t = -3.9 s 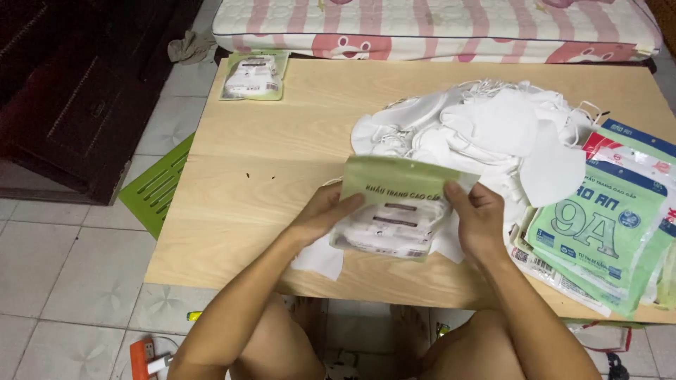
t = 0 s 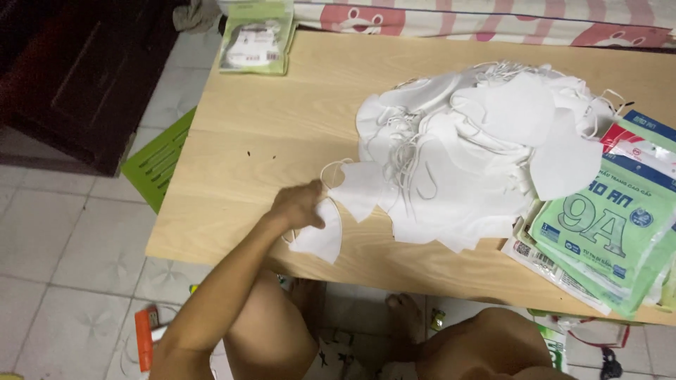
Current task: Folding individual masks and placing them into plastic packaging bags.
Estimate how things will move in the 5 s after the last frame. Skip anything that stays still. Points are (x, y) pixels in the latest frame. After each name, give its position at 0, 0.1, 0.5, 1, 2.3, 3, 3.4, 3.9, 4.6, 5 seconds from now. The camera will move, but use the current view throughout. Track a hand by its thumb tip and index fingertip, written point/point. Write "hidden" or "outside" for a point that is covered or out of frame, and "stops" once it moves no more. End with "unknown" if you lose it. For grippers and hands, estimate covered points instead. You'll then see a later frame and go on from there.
small stack of white masks: (319, 234) (320, 233) (357, 210) (370, 206) (353, 207) (349, 204) (356, 222) (345, 218) (329, 206) (334, 204)
white face mask: hidden hidden hidden hidden hidden hidden hidden hidden (366, 92) (424, 136)
left hand: (323, 228)/(322, 193) (325, 223)/(323, 206) (361, 205)/(360, 203) (359, 220)/(362, 213) (353, 191)/(367, 182) (341, 187)/(352, 198) (354, 216)/(360, 220) (336, 214)/(349, 210) (320, 197)/(333, 185) (324, 198)/(334, 184)

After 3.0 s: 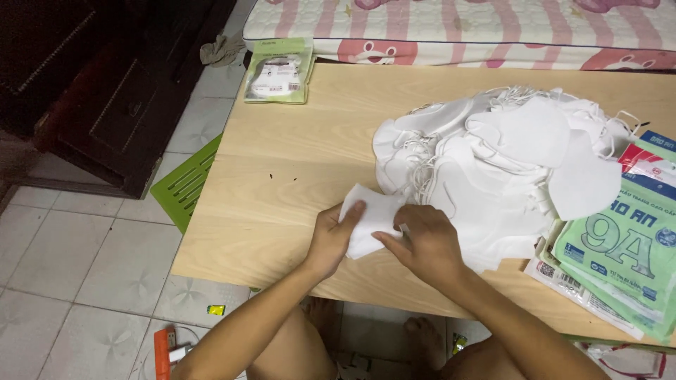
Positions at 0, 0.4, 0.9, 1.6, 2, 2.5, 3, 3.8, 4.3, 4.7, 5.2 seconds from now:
small stack of white masks: (370, 222) (377, 240) (366, 236) (351, 224) (356, 222) (357, 218) (377, 231) (382, 239) (377, 237) stops
white face mask: hidden hidden hidden (383, 116) (441, 156) (426, 179) (463, 202) (386, 246) hidden hidden hidden
left hand: (362, 206)/(372, 216) (374, 233)/(381, 238) (357, 232)/(370, 228) (342, 216)/(354, 204) (346, 216)/(355, 202) (351, 215)/(355, 201) (370, 219)/(382, 214) (367, 210)/(388, 217) (376, 220)/(388, 232) (379, 228)/(386, 241) (379, 233)/(385, 241)
right hand: (382, 232)/(398, 222) (379, 237)/(387, 224) (383, 213)/(388, 215) (403, 113)/(402, 108) (453, 181)/(459, 181) (440, 191)/(431, 158) (488, 201)/(490, 195) (405, 227)/(408, 222) (374, 274)/(384, 205) (367, 266)/(366, 214) (364, 275)/(365, 211)

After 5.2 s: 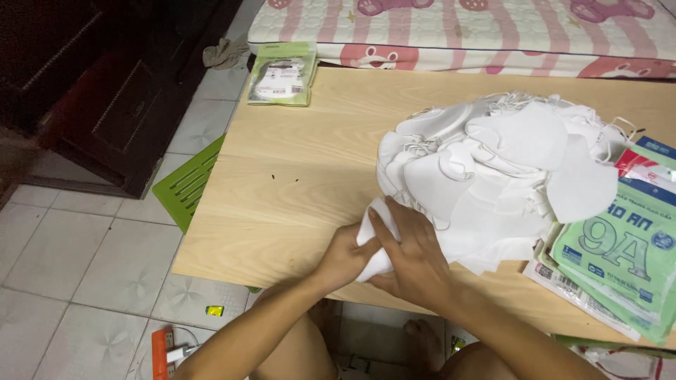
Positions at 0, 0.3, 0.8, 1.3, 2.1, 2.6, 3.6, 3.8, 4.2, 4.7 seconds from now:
small stack of white masks: (377, 239) (361, 219) (357, 217) (379, 245) (383, 245) (390, 235) (393, 251) (385, 252) (371, 256) (332, 247)
white face mask: (434, 182) (428, 183) (427, 178) (387, 257) (387, 248) hidden hidden hidden hidden hidden
left hand: (381, 233)/(388, 241) (350, 212)/(360, 215) (348, 212)/(357, 213) (366, 218)/(382, 223) (382, 230)/(390, 235) (378, 236)/(395, 224) (384, 246)/(400, 232) (372, 243)/(384, 234) (360, 250)/(370, 252) (318, 244)/(327, 247)
right hand: (366, 274)/(369, 211) (448, 193)/(434, 169) (457, 196)/(447, 185) (393, 240)/(395, 235) (392, 232)/(400, 229) (384, 249)/(392, 202) (388, 245)/(385, 219) (393, 245)/(393, 240) (402, 249)/(407, 232) (445, 235)/(454, 191)

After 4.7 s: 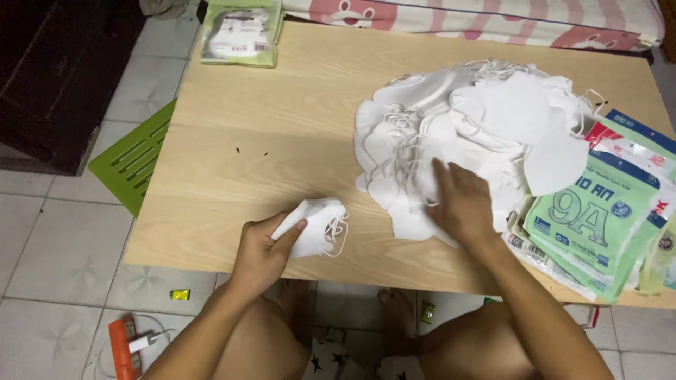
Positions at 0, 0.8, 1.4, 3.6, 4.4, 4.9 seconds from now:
small stack of white masks: (314, 226) (333, 274) (347, 293) (306, 271) (345, 242) (389, 237)
white face mask: hidden (465, 159) (381, 167) hidden hidden hidden
thick bunch of white masks: (502, 111) (502, 111) (502, 111) (611, 81) (518, 125) (527, 117)
left hand: (298, 224)/(308, 226) (307, 286)/(324, 258) (317, 294)/(347, 272) (292, 270)/(300, 256) (332, 244)/(346, 222) (352, 254)/(385, 217)
right hand: (427, 207)/(436, 161) (447, 182)/(471, 172) (391, 198)/(402, 167) (614, 98)/(608, 111) (497, 154)/(494, 146) (497, 144)/(495, 139)

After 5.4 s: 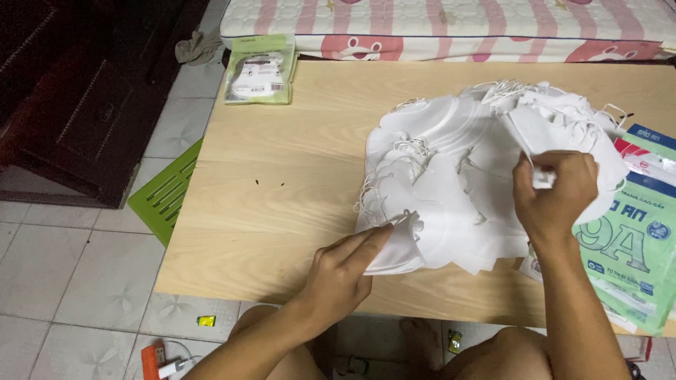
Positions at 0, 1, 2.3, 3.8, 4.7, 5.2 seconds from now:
small stack of white masks: (393, 247) (385, 226) (393, 244) (394, 251) (384, 243) (383, 236)
white face mask: (531, 137) (403, 217) hidden hidden hidden hidden
white face mask: hidden (523, 145) (523, 145) (401, 258) hidden hidden
white face mask: hidden hidden hidden (507, 147) (510, 142) (516, 164)
left hand: (358, 266)/(389, 229) (392, 223)/(392, 245) (381, 234)/(392, 245) (386, 233)/(397, 244) (371, 229)/(385, 230) (372, 220)/(378, 202)
right hand: (528, 158)/(539, 162) (381, 248)/(387, 250) (436, 207)/(438, 193) (407, 235)/(410, 217) (501, 172)/(500, 163) (493, 184)/(509, 190)

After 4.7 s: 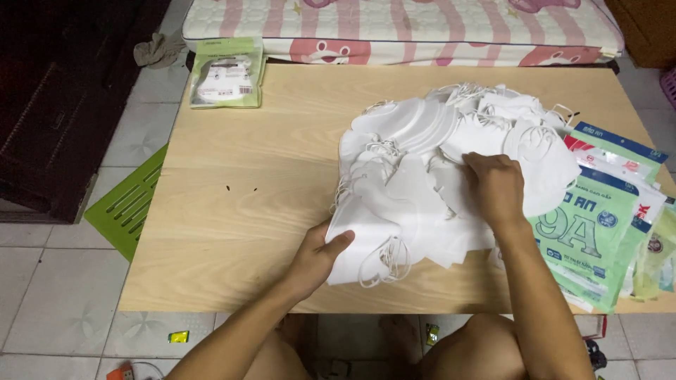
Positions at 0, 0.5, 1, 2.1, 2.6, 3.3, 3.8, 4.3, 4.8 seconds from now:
small stack of white masks: (361, 243) (361, 236) (360, 244) (379, 253) (358, 233) (351, 228) (354, 220) (356, 222) (346, 221)
white face mask: (474, 140) (481, 161) (366, 252) hidden hidden hidden hidden hidden hidden
white face mask: hidden hidden (477, 146) (477, 146) (477, 140) (397, 204) (355, 216) hidden hidden
white face mask: hidden hidden hidden hidden hidden (472, 163) (472, 163) (472, 163) (485, 143)
left hand: (348, 230)/(362, 230) (349, 221)/(354, 203) (354, 227)/(365, 246) (365, 243)/(374, 232) (342, 222)/(354, 219) (340, 215)/(349, 205) (320, 206)/(348, 209) (344, 216)/(345, 207) (333, 214)/(335, 211)
right hand: (467, 169)/(467, 161) (461, 181)/(476, 185) (363, 245)/(370, 242) (399, 212)/(398, 215) (461, 169)/(462, 166) (420, 229)/(434, 209) (355, 249)/(352, 268) (345, 280)/(354, 284) (474, 166)/(475, 162)

